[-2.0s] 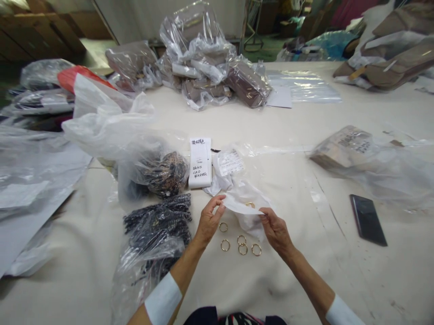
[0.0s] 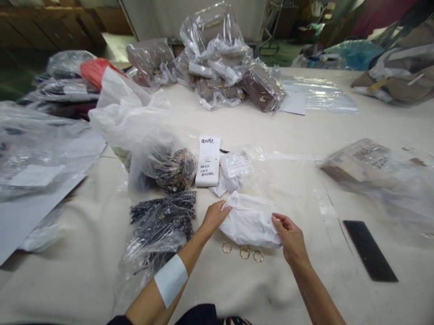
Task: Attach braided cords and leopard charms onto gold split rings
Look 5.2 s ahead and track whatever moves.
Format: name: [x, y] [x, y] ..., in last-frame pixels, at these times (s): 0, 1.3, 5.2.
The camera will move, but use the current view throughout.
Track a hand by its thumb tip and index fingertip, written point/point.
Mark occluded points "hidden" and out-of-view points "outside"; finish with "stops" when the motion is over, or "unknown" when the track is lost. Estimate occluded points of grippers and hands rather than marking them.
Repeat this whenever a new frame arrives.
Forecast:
white wrapping paper: [250, 219] [238, 219] [69, 216]
left hand: [230, 207]/[230, 209] [238, 222]/[235, 217] [72, 212]/[68, 207]
right hand: [273, 217]/[271, 216] [258, 212]/[255, 214] [238, 268]/[233, 256]

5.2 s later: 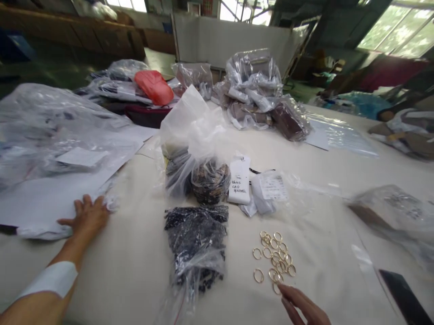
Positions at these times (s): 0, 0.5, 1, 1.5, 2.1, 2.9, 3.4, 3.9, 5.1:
white wrapping paper: [98, 206] [82, 214] stops
clear bag of leopard charms: [209, 181] [209, 181] [215, 184] [217, 183] [228, 182] [228, 191] [230, 190] [221, 192] [216, 194]
stack of white cards with handwriting: [239, 179] [239, 179] [239, 179] [239, 179] [239, 179] [239, 179] [239, 179] hidden [263, 156]
left hand: [108, 204]/[104, 197] [197, 179]/[187, 164] [204, 193]/[208, 190] [214, 203]/[212, 196] [213, 180]/[208, 176] [216, 173]/[214, 175] [233, 177]/[222, 168] [233, 176]/[234, 169] [223, 171]/[222, 163]

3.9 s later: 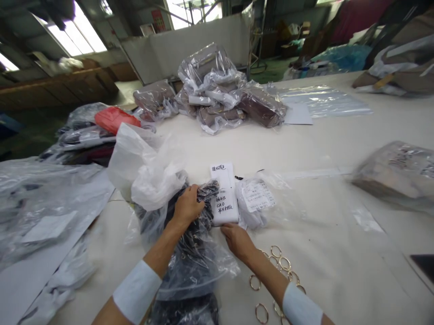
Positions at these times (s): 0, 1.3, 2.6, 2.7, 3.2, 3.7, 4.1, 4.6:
clear bag of leopard charms: [198, 218] [192, 224] [196, 223] [197, 222] [208, 217] [201, 214] stops
dark braided cord with gold ring: hidden [228, 221] [236, 233] [235, 238] [252, 254] [315, 251] [361, 249] [361, 249]
small clear bag with printed label: [256, 199] [256, 199] [256, 199] [256, 199] [256, 199] [256, 199] [259, 200] [247, 202]
left hand: [200, 200]/[200, 191] [186, 199]/[184, 190] [193, 197]/[192, 189] [195, 196]/[194, 188] [209, 194]/[203, 186] [240, 213]/[242, 208] [253, 190]/[246, 177] [254, 218]/[256, 205]

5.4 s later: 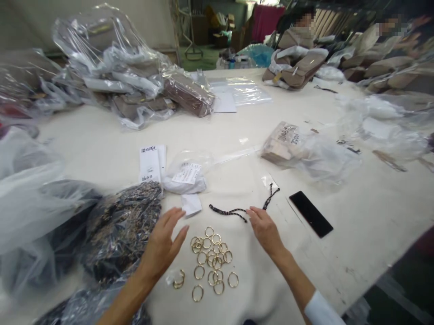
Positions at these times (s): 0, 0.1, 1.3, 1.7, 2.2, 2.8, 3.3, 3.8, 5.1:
dark braided cord with gold ring: [269, 200] [267, 204] outside outside outside outside outside outside outside
left hand: [185, 225]/[186, 212] [180, 253]/[183, 238] outside outside outside outside outside outside outside
right hand: [250, 220]/[243, 212] [259, 222]/[251, 216] unknown

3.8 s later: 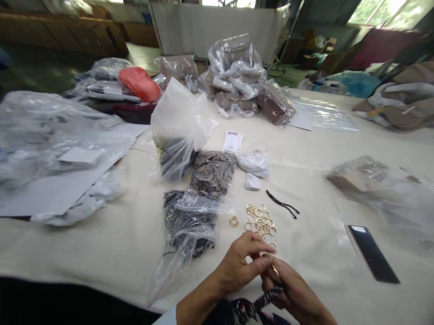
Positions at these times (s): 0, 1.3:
dark braided cord with gold ring: [271, 289] [232, 296]
left hand: [268, 262]/[274, 257] [235, 284]/[228, 288]
right hand: [269, 255]/[267, 279] [236, 284]/[231, 291]

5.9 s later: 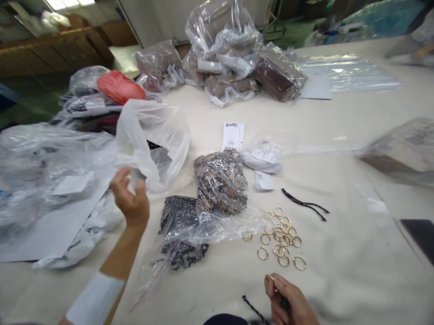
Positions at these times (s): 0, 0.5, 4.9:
dark braided cord with gold ring: [279, 300] [278, 289] hidden
left hand: [152, 179]/[144, 166] [240, 228]/[244, 228] [236, 213]/[233, 215]
right hand: [273, 271]/[269, 293] [278, 254]/[269, 261] unknown

